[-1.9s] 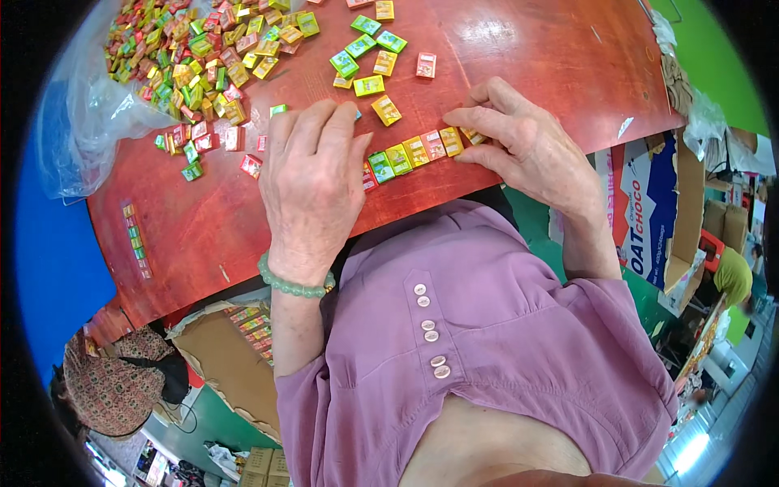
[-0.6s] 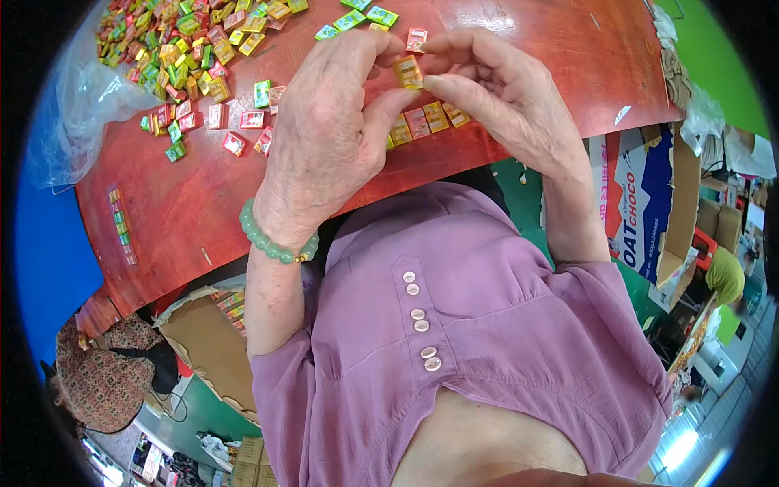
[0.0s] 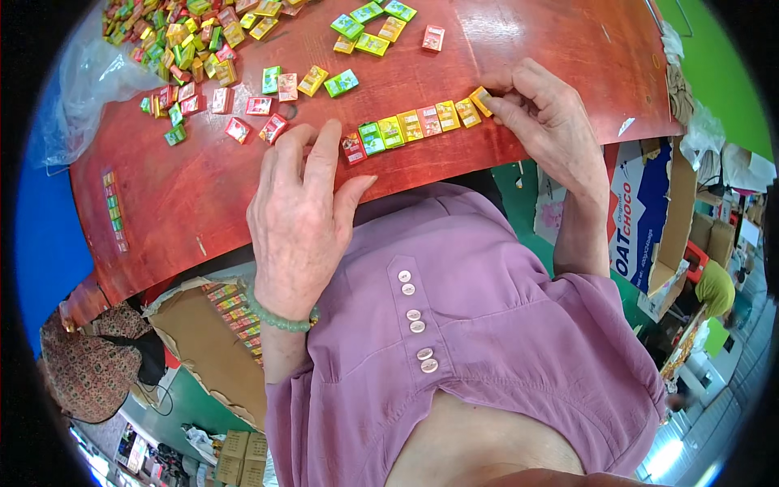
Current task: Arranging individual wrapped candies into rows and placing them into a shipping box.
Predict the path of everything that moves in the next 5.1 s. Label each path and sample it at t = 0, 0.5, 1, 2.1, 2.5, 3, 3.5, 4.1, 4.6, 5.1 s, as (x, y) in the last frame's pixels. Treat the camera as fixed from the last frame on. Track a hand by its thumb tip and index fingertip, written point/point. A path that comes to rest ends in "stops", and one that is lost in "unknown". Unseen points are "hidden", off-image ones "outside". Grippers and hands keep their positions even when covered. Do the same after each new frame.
row of mostly yellow wrapped candies: (410, 127) (410, 127) (410, 127) (403, 131) (428, 84) outside outside outside outside outside
orange wrapped candy: (482, 102) (484, 106) (449, 46) stops
left hand: (357, 178)/(333, 123) (370, 163)/(360, 120) (375, 164)/(365, 117) (372, 157)/(372, 115) (391, 110)/(392, 70) outside outside outside outside outside
right hand: (488, 102)/(482, 83) (490, 125)/(478, 88) (465, 117)/(458, 54) (417, 144)/(419, 108) (438, 100)/(447, 68) outside outside outside outside (498, 8)/outside

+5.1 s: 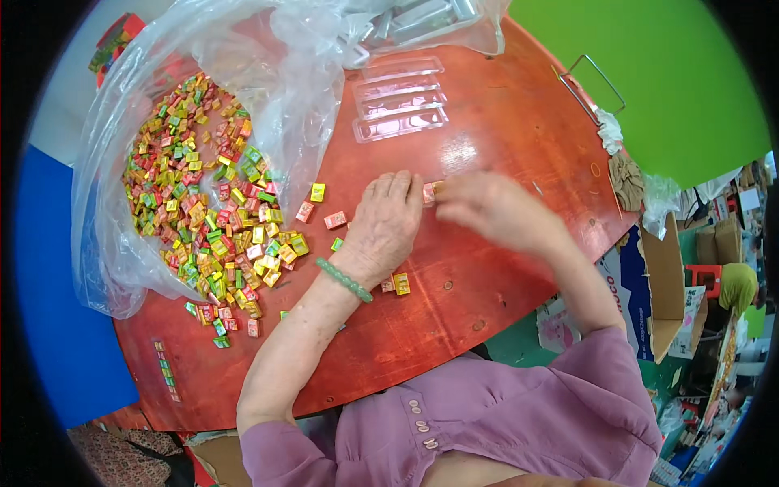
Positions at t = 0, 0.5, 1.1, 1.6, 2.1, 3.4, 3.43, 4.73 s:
row of mostly yellow wrapped candies: (428, 192) (316, 303) (223, 401) (199, 353) (204, 380) stops
red wrapped candy: (297, 354) (297, 354) (297, 354) (297, 354) hidden (298, 372) (300, 372) (303, 380)
pink wrapped candy: (389, 283) (389, 283) (389, 283) (389, 283) hidden (347, 328) (347, 328) (347, 316)
orange wrapped candy: hidden hidden hidden hidden hidden (363, 333) (363, 334) (364, 314)
clear plastic tray: hidden hidden (220, 409) (211, 394) (204, 380) stops
clear plastic tray: (400, 124) (423, 182) (441, 235) (423, 257) (450, 303) stops
clear plastic tray: (402, 69) (430, 113) (460, 168) (438, 207) stops
left hand: (402, 214)/(414, 178) (300, 324)/(278, 280) (236, 428)/(211, 415) (231, 371)/(209, 355) (318, 356)/(310, 333) (310, 375)/(288, 362) (313, 374)/(291, 362) (319, 381)/(300, 359)
right hand: (442, 216)/(431, 180) (374, 99)/(386, 75) (440, 205)/(439, 161) (414, 260)/(410, 216) (351, 338)/(318, 317) (365, 340)/(347, 317) (364, 341)/(347, 317) (361, 322)/(339, 298)

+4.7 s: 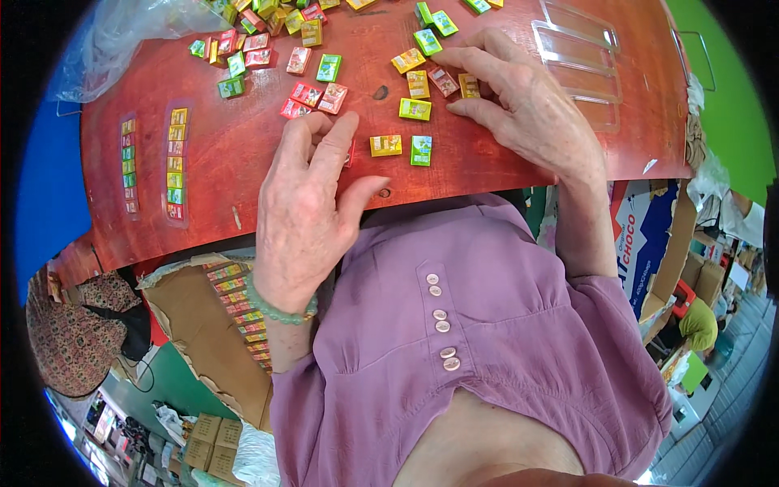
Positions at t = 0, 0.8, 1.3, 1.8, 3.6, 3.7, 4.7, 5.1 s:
red wrapped candy: (349, 153) (351, 134) (352, 123) hidden (359, 124) (359, 124) (337, 160) (338, 157)
orange wrapped candy: (386, 145) (391, 137) (399, 136) (392, 124) (378, 116) (378, 116) hidden hidden
yellow wrapped candy: (415, 110) (415, 110) (415, 110) (415, 110) (415, 110) (415, 110) (378, 147) (378, 144)
green wrapped candy: (421, 151) (419, 147) (441, 109) (425, 101) (421, 119) (422, 118) (394, 139) (399, 137)
pink wrapped candy: (443, 82) (443, 150) (463, 105) (448, 97) (442, 121) (442, 120) (413, 128) (417, 131)
orange wrapped candy: (469, 86) hidden hidden hidden hidden hidden (433, 124) (437, 125)
left hand: (365, 167)/(354, 121) (379, 156)/(370, 128) (358, 141)/(387, 110) (393, 139)/(374, 86) (390, 146)/(360, 93) (392, 149)/(365, 93) (375, 171)/(369, 135) (378, 170)/(370, 124)
right hand: (457, 97)/(442, 56) (430, 165)/(429, 126) (451, 118)/(447, 85) (435, 113)/(431, 80) (429, 146)/(418, 97) (430, 146)/(420, 96) (404, 146)/(405, 107) (422, 86)/(426, 58)

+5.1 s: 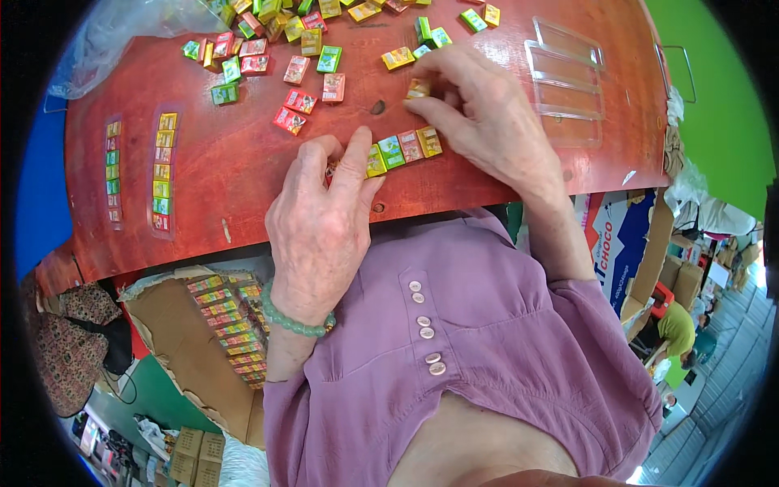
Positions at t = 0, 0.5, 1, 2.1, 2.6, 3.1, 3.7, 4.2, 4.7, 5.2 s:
red wrapped candy: (331, 170) (330, 169) hidden hidden hidden hidden hidden hidden (182, 236) (182, 236)
orange wrapped candy: hidden hidden hidden hidden (558, 134) hidden hidden hidden (183, 220) (183, 220)
yellow wrapped candy: (374, 159) (375, 161) (415, 179) (565, 132) (564, 130) (552, 132) hidden hidden (183, 203) (183, 203)
green wrapped candy: (392, 152) (390, 151) (429, 173) (570, 129) (572, 128) (563, 130) hidden hidden (185, 185) (185, 185)
pink wrapped candy: (410, 146) (409, 145) (444, 169) (580, 129) (582, 127) (574, 129) hidden hidden (186, 168) (186, 168)
orange wrapped candy: (430, 141) (429, 142) hidden (585, 129) (586, 121) hidden hidden (196, 156) (188, 150) (188, 150)
orange wrapped candy: (419, 90) (449, 144) hidden (600, 135) hidden hidden hidden (198, 138) (192, 132) (192, 132)
red wrapped candy: (290, 121) (290, 121) (290, 121) (290, 121) (290, 121) (290, 121) (290, 121) (290, 121) (313, 136) (336, 152)
red wrapped candy: (299, 101) (299, 101) (299, 101) (299, 101) (299, 101) (299, 101) (299, 101) (299, 101) (307, 98) (372, 145)
orange wrapped candy: (397, 57) (397, 57) (397, 57) (397, 57) (397, 57) (397, 57) (397, 57) (397, 57) (408, 86) (419, 114)
green wrapped candy: (429, 58) (429, 58) (429, 58) (429, 58) (429, 58) (429, 58) (429, 58) (429, 58) (440, 78) (450, 97)
clear plastic tray: (568, 130) (568, 130) (568, 130) hidden (565, 130) (552, 133) (415, 154) (195, 168) (185, 185) (185, 185)
left hand: (370, 184)/(364, 138) (374, 180)/(366, 139) (394, 190)/(412, 152) (544, 152)/(553, 114) (537, 157)/(550, 114) (514, 171)/(516, 134) (400, 201)/(399, 163) (202, 198)/(187, 182) (296, 124)/(291, 87) (360, 164)/(367, 113)
right hand: (416, 102)/(422, 74) (435, 162)/(415, 114) (447, 186)/(447, 157) (569, 142)/(575, 114) (554, 166)/(574, 123) (543, 177)/(567, 126) (430, 237)/(421, 153) (406, 245)/(387, 168) (384, 96)/(343, 62) (450, 147)/(428, 104)

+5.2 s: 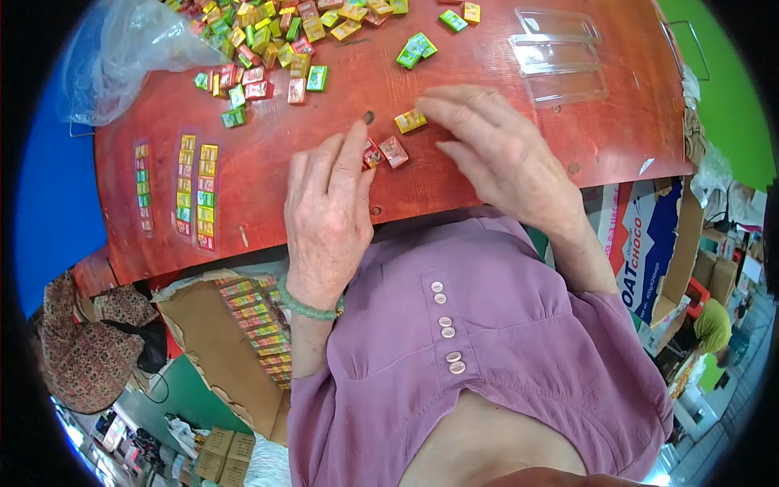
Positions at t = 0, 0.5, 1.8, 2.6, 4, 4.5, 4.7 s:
red wrapped candy: (336, 163) (357, 176) hidden hidden hidden hidden hidden
red wrapped candy: (370, 153) (371, 149) (376, 153) (384, 167) stops
orange wrapped candy: (410, 121) (414, 119) (425, 128) (414, 145) stops
green wrapped candy: (441, 101) (452, 117) hidden (437, 142) hidden (432, 140) (432, 140)
left hand: (364, 172)/(362, 125) (365, 181)/(347, 150) (368, 173)/(370, 137) (396, 180)/(386, 140) (387, 172)/(378, 138) (387, 175)/(379, 145) (393, 175)/(383, 138)
right hand: (446, 149)/(418, 110) (446, 130)/(440, 96) (431, 137)/(413, 108) (432, 159)/(392, 119) (415, 159)/(403, 140) (437, 89)/(422, 60) (426, 71)/(410, 48)

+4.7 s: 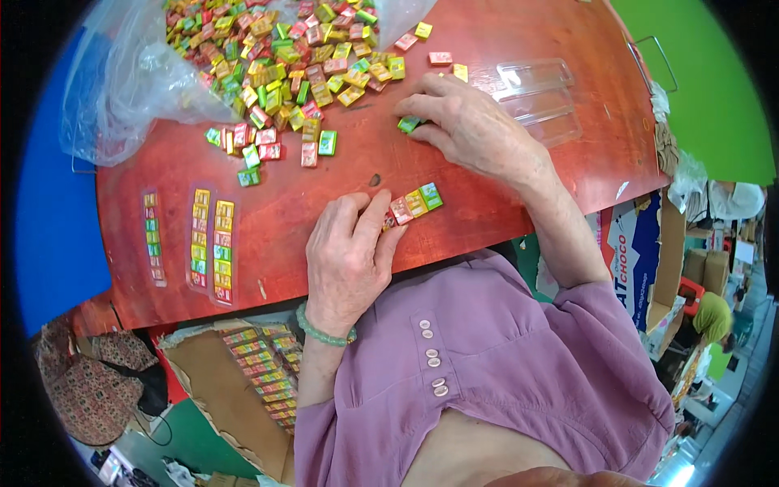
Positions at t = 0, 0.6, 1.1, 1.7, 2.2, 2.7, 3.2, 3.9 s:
red wrapped candy: hidden hidden (303, 188) (314, 219) (324, 245) (339, 248) (345, 248) hidden
green wrapped candy: (409, 123) (376, 122) (341, 150) (365, 230) (368, 227) (376, 220) (373, 222) (372, 227)
pink wrapped candy: (309, 155) (309, 155) (309, 155) (315, 193) (340, 214) (355, 229) (358, 234) hidden
left hand: (394, 227)/(384, 195) (382, 230)/(372, 202) (316, 186)/(293, 162) (316, 201)/(305, 205) (339, 251)/(325, 219) (351, 247)/(342, 234) (360, 253)/(350, 212) (363, 238)/(365, 205)
right hand: (417, 129)/(402, 108) (378, 123)/(365, 107) (341, 154)/(334, 133) (378, 217)/(362, 215) (381, 240)/(360, 205) (388, 235)/(375, 203) (434, 219)/(411, 161) (401, 227)/(391, 199)

